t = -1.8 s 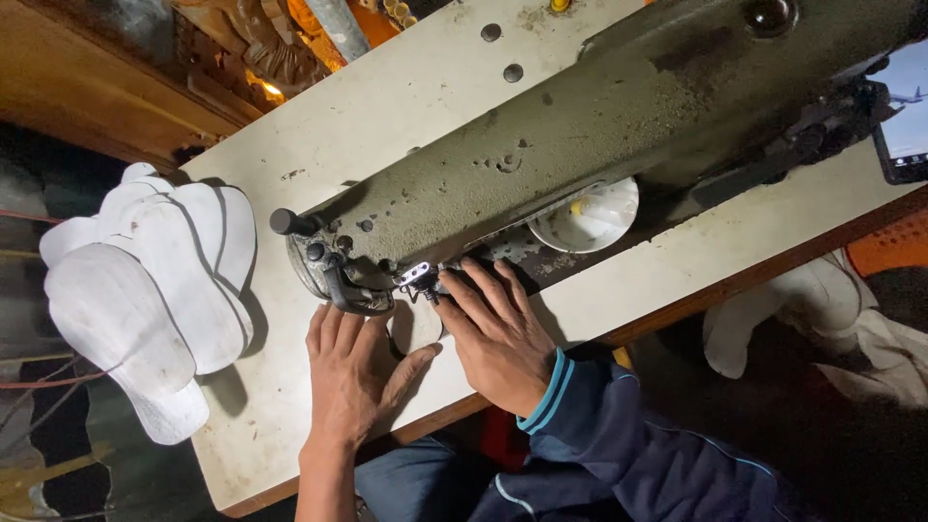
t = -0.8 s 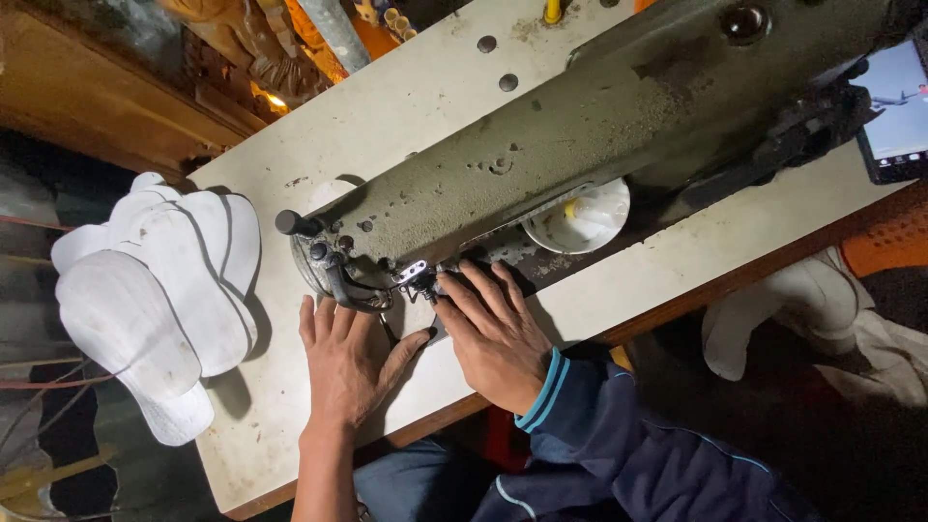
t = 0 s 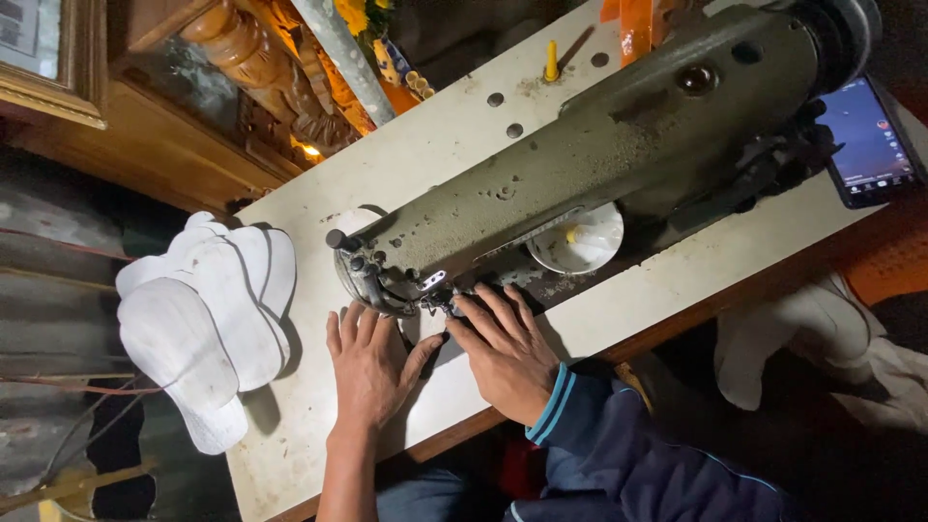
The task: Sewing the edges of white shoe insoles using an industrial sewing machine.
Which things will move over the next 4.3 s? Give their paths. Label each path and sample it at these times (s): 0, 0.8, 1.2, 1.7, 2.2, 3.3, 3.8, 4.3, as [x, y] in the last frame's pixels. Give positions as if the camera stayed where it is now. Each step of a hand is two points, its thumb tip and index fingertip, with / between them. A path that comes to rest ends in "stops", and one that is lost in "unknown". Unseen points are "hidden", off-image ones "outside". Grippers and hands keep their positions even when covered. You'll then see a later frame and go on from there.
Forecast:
off-white shoe insole: [406, 316] [400, 311] [379, 300] [362, 313] [363, 356] [433, 373] [441, 381] [442, 375]
left hand: [436, 342]/[396, 326] [432, 342]/[393, 334] [427, 343]/[393, 328] [425, 352]/[402, 330] [431, 373]/[391, 333] [470, 433]/[447, 391] [475, 465]/[448, 410] [477, 455]/[451, 405]
right hand: [476, 346]/[449, 320] [457, 347]/[447, 318] [445, 355]/[444, 317] [444, 357]/[444, 317] [442, 358]/[444, 317] [449, 352]/[448, 320] stops

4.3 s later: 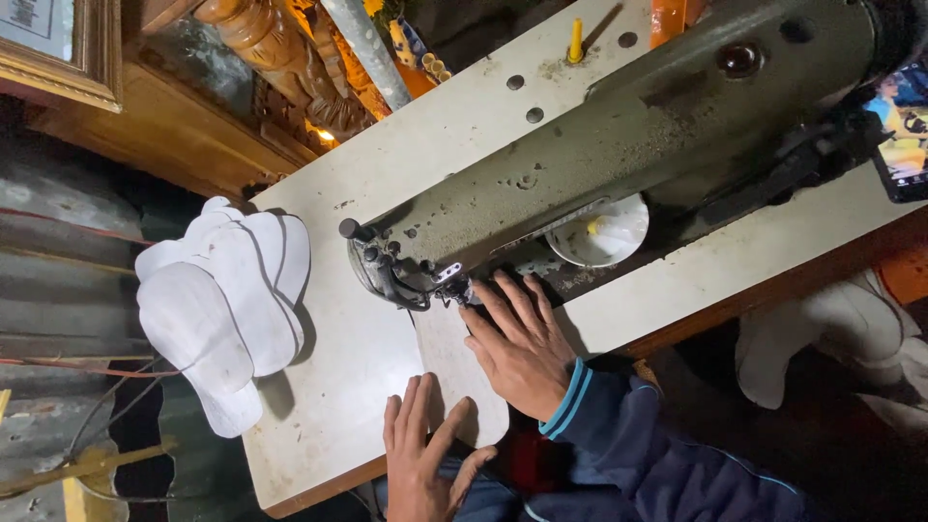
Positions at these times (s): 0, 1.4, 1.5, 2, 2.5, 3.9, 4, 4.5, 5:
off-white shoe insole: [458, 368] [454, 346] [452, 344] [449, 336] [449, 330] [445, 318] [446, 319] [442, 316] [441, 312]
left hand: [493, 449]/[467, 398] [490, 423]/[455, 372] [487, 421]/[454, 369] [486, 412]/[450, 359] [479, 404]/[445, 353] [455, 381]/[430, 330] [455, 380]/[429, 329] [450, 371]/[425, 321] [448, 362]/[424, 321]

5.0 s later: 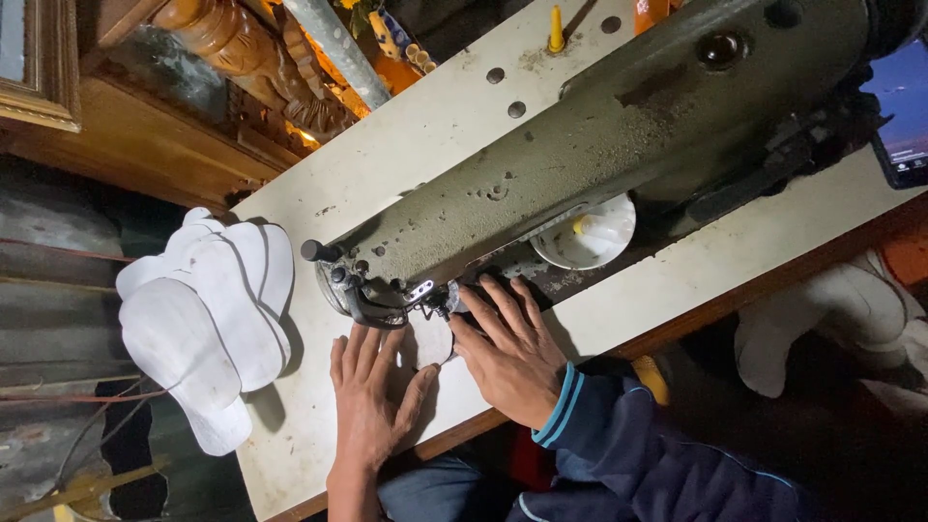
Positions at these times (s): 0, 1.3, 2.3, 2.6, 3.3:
off-white shoe insole: [420, 322] [410, 312] [407, 313] [403, 312] [398, 313]
left hand: [431, 372]/[405, 330] [431, 350]/[402, 322] [423, 345]/[396, 307] [411, 346]/[402, 327] [417, 350]/[398, 328]

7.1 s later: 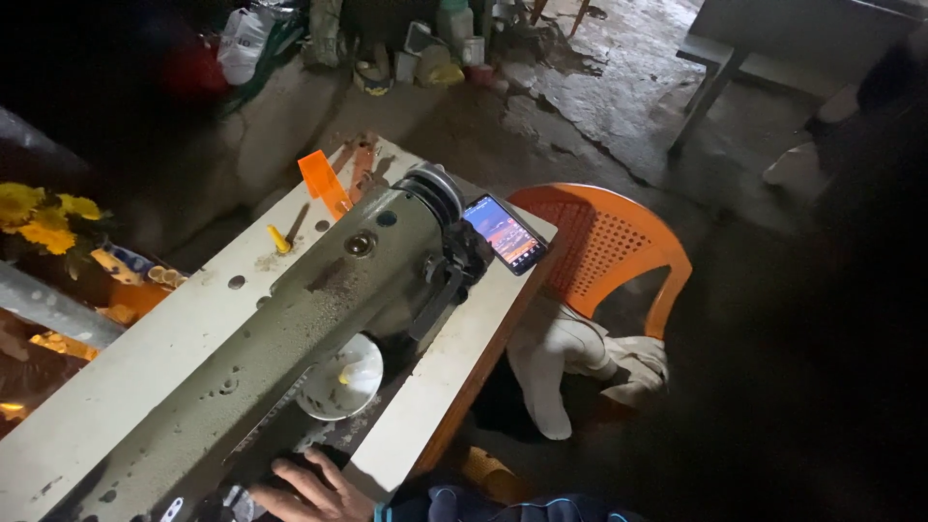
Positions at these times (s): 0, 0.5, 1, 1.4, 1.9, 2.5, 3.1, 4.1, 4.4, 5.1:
right hand: outside/[251, 496] outside/[250, 496] outside/[241, 514] outside outside outside outside [501, 442]/[500, 419] [532, 419]/[542, 394] [521, 411]/[557, 386]

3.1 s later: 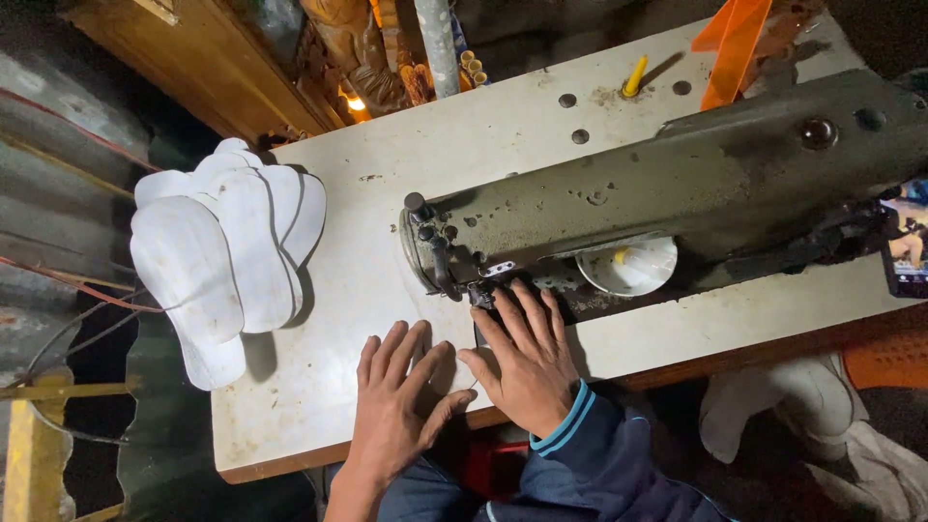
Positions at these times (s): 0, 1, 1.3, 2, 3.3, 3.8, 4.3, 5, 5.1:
off-white shoe insole: [438, 316] [456, 317] [456, 316] [443, 307] [421, 268] [418, 269] [419, 259] stops
white shoe insole: [738, 399] [738, 399] [762, 392] [742, 391] hidden [538, 420] [500, 431] [481, 435] [497, 433]
left hand: [467, 397]/[445, 344] [465, 380]/[449, 320] [471, 377]/[450, 318] [472, 366]/[439, 306] [468, 352]/[431, 280] [457, 348]/[422, 289] [439, 330]/[432, 286] [444, 328]/[434, 285] [447, 328]/[435, 286]
right hand: [462, 355]/[477, 310] [675, 423]/[686, 403] [704, 425]/[730, 414] [694, 408]/[751, 419] unknown

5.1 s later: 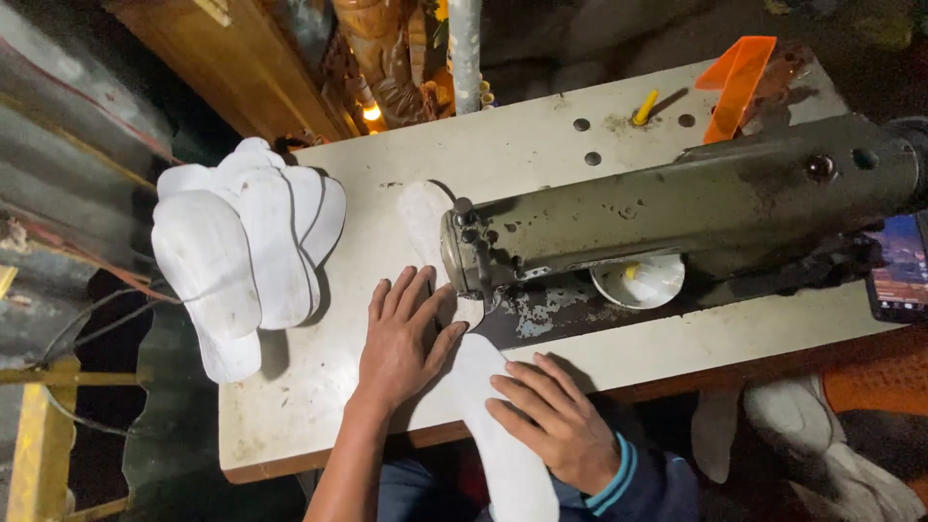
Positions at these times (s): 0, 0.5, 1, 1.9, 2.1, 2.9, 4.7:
off-white shoe insole: [435, 252] [437, 240] [433, 228] [434, 210] [432, 209] [417, 213] [273, 241]
white shoe insole: [500, 432] [504, 417] [496, 410] [488, 392] [486, 388] [489, 385] [479, 358]
left hand: [460, 326]/[450, 286] [462, 322]/[451, 290] [461, 322]/[451, 293] [456, 313]/[445, 294] [454, 312]/[445, 293] [440, 301]/[424, 294] [429, 413]/[411, 400]
right hand: [512, 419]/[491, 403] [517, 392]/[493, 377] [516, 381]/[494, 368] [540, 369]/[486, 340] [506, 377]/[483, 336] [522, 404]/[494, 342] [504, 421]/[490, 336]

